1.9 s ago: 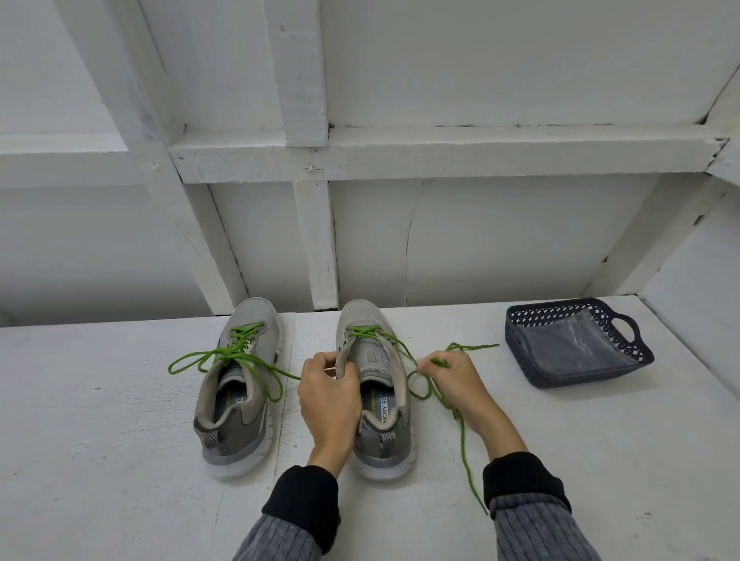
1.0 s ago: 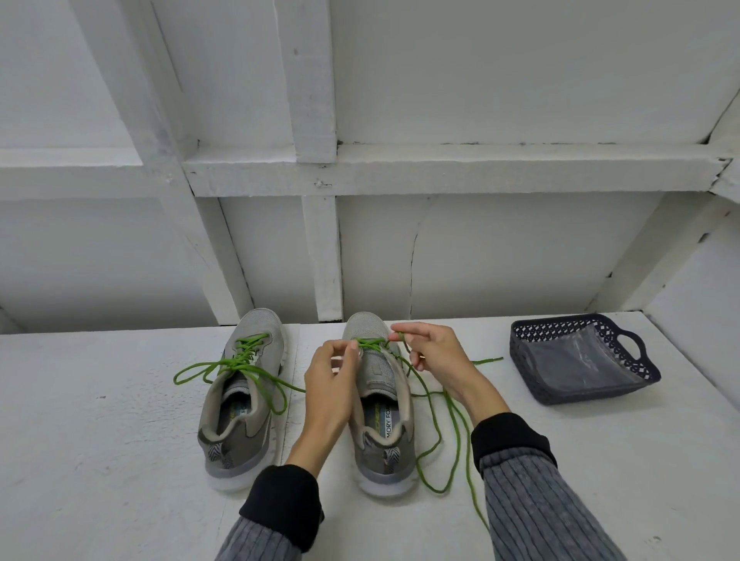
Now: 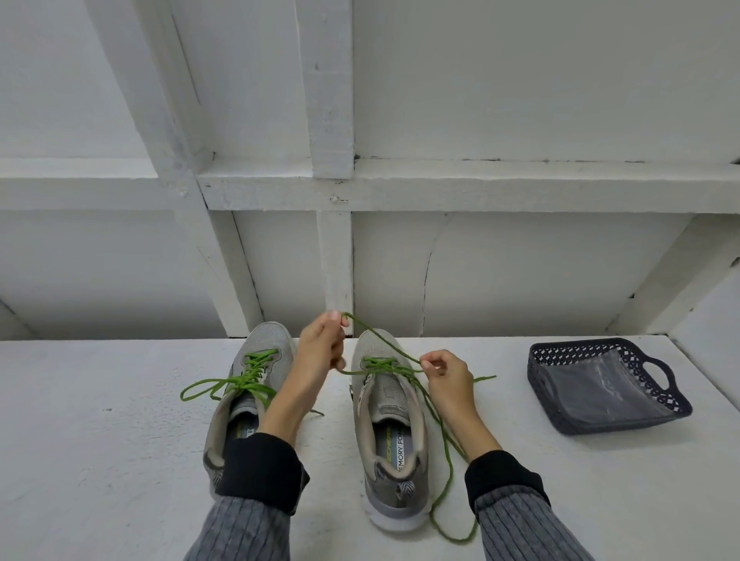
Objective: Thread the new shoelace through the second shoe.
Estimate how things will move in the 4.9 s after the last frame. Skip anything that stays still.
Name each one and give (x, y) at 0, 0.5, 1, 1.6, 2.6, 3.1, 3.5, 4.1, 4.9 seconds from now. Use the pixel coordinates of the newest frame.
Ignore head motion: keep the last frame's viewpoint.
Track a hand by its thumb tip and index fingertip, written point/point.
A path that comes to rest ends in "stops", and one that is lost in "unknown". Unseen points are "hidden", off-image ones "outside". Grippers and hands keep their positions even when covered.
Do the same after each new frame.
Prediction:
green shoelace: (405, 369) (400, 371) (391, 368) (403, 371) (393, 363) (381, 362) (384, 362) (383, 369) (387, 369)
left hand: (335, 312)/(346, 329) (333, 313)/(342, 339) (381, 324)/(373, 356) (375, 333)/(375, 359) (371, 353)/(369, 356) (372, 357)/(374, 357) (383, 369)/(368, 368) (362, 375)/(371, 367) (303, 353)/(311, 355)
right hand: (425, 361)/(419, 358) (448, 351)/(431, 363) (401, 335)/(393, 354) (422, 365)/(424, 330) (402, 368)/(380, 350) (384, 357)/(378, 355) (397, 350)/(395, 356) (376, 374)/(378, 377) (398, 386)/(410, 384)

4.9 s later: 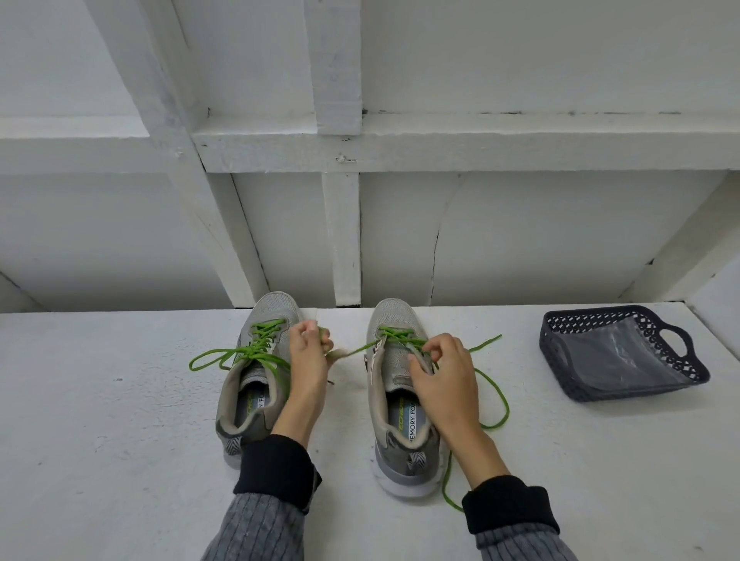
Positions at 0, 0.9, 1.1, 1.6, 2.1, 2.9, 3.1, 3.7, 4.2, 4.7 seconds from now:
left hand: (311, 323)/(319, 324) (349, 355)/(356, 368) (372, 341)/(378, 350) (343, 320)/(343, 328) (320, 328)/(329, 330) (353, 345)/(357, 352) (354, 346)/(357, 357) (373, 319)/(390, 331) (370, 325)/(381, 328) (373, 311)/(377, 291)
right hand: (409, 355)/(422, 353) (410, 356)/(421, 364) (410, 356)/(421, 363) (410, 356)/(420, 362) (410, 353)/(419, 361) (431, 349)/(426, 354) (432, 351)/(427, 354) (438, 341)/(429, 342) (405, 337)/(400, 335) (431, 311)/(435, 315)

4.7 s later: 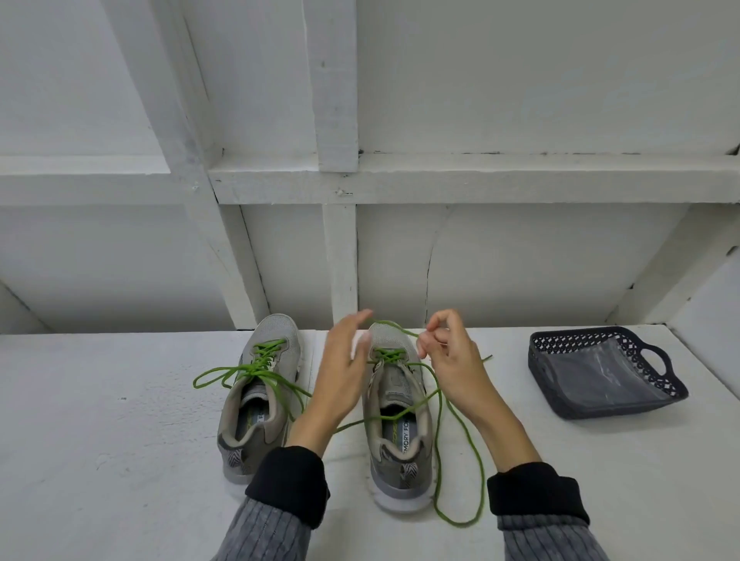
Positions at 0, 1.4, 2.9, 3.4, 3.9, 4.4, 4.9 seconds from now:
left hand: (368, 329)/(372, 311) (396, 354)/(405, 362) (395, 359)/(398, 361) (407, 362)/(408, 364) (382, 375)/(376, 370) (376, 391)/(376, 362) (385, 380)/(377, 359)
right hand: (421, 328)/(425, 332) (414, 346)/(411, 345) (420, 367)/(409, 369) (425, 360)/(409, 368) (448, 347)/(443, 351) (435, 371)/(429, 381) (426, 381)/(424, 384)

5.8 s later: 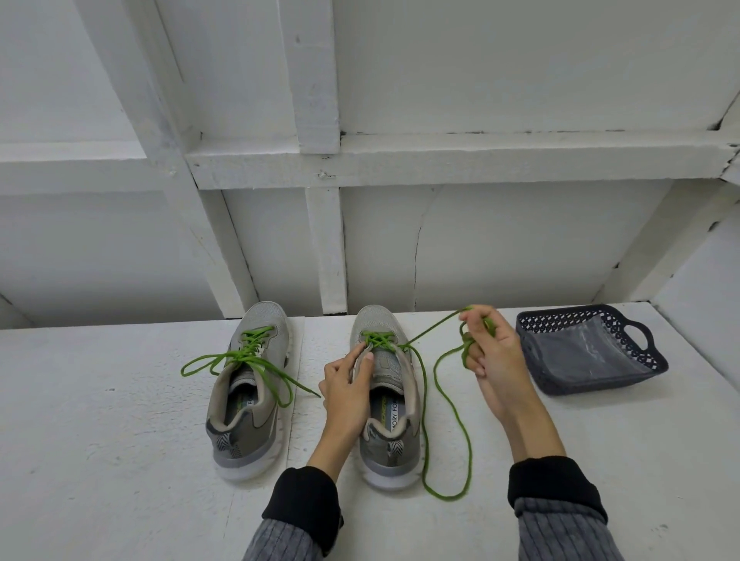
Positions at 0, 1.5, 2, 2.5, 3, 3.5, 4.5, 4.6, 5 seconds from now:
green shoelace: (407, 346) (417, 358) (421, 365) (417, 364) (377, 341) (373, 352) (385, 361) stops
gray sneaker: (385, 398) (387, 398) (386, 397) (387, 396) (383, 396) (386, 409) (394, 421) stops
left hand: (367, 352)/(366, 339) (371, 352)/(368, 341) (375, 347)/(372, 346) (362, 344)/(365, 345) (355, 346)/(366, 364) (354, 365)/(361, 386) (370, 366)/(374, 370) (349, 359)/(355, 363) (334, 364)/(335, 371)
right hand: (471, 312)/(458, 320) (464, 364)/(465, 370) (475, 337)/(472, 345) (450, 340)/(449, 345) (385, 337)/(379, 336) (373, 358)/(371, 360) (383, 366)/(385, 358) (393, 376)/(402, 362) (410, 369)/(415, 379)

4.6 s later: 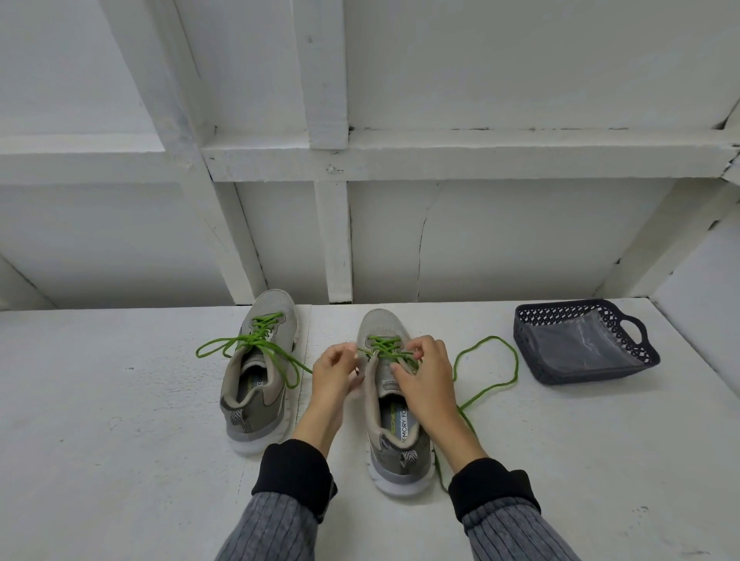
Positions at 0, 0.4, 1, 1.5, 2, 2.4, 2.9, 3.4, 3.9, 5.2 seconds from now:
green shoelace: (387, 348) (388, 347) (388, 343) (395, 343) (403, 341) stops
gray sneaker: (394, 404) (395, 403) (394, 399) (398, 397) (408, 397) stops
left hand: (353, 345)/(359, 349) (339, 349)/(340, 356) (351, 336)/(345, 347) (324, 323)/(325, 343) (383, 347)/(389, 351) (354, 350)/(365, 357) (364, 334)/(378, 347) (392, 336)/(396, 327) (394, 332)/(399, 327) (342, 314)/(354, 309)
right hand: (395, 362)/(403, 349) (411, 356)/(416, 365) (412, 352)/(415, 360) (419, 354)/(422, 360) (439, 342)/(429, 350) (437, 355)/(433, 358) (442, 345)/(439, 340) (438, 327)/(431, 333) (418, 342)/(407, 332) (448, 335)/(441, 331)

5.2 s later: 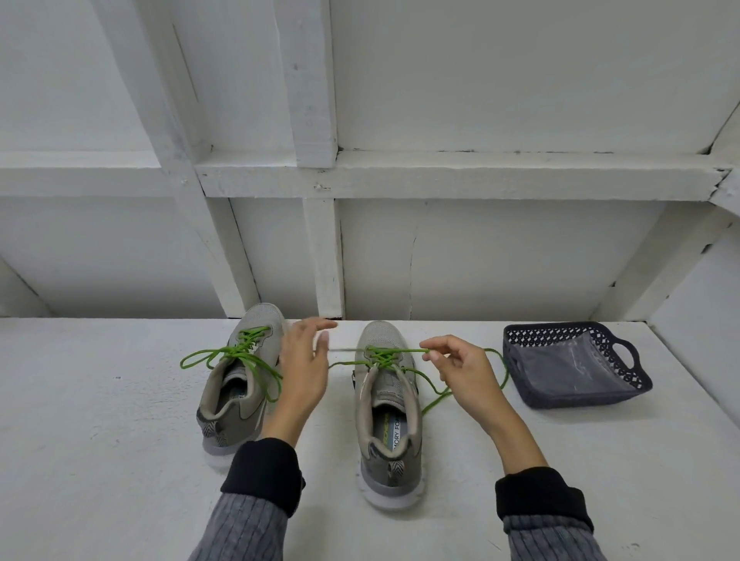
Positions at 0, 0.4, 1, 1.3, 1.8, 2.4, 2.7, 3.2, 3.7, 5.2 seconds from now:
green shoelace: (386, 357) (386, 356) (383, 354) (399, 360) (391, 360) (393, 357) (390, 355) (392, 364) (399, 366) (409, 369)
left hand: (324, 328)/(337, 324) (357, 336)/(367, 343) (321, 336)/(329, 339) (396, 359)/(400, 348) (389, 364)/(391, 359) (392, 367)/(389, 377) (403, 369)/(407, 366) (383, 377)/(372, 367) (379, 377)/(367, 360) (376, 371)/(378, 360)
right hand: (429, 352)/(421, 348) (427, 351)/(420, 347) (440, 351)/(436, 348) (410, 357)/(408, 354) (412, 370)/(406, 376) (416, 373)/(408, 371) (416, 368)/(406, 368) (447, 349)/(442, 357) (470, 333)/(465, 352) (472, 352)/(487, 373)

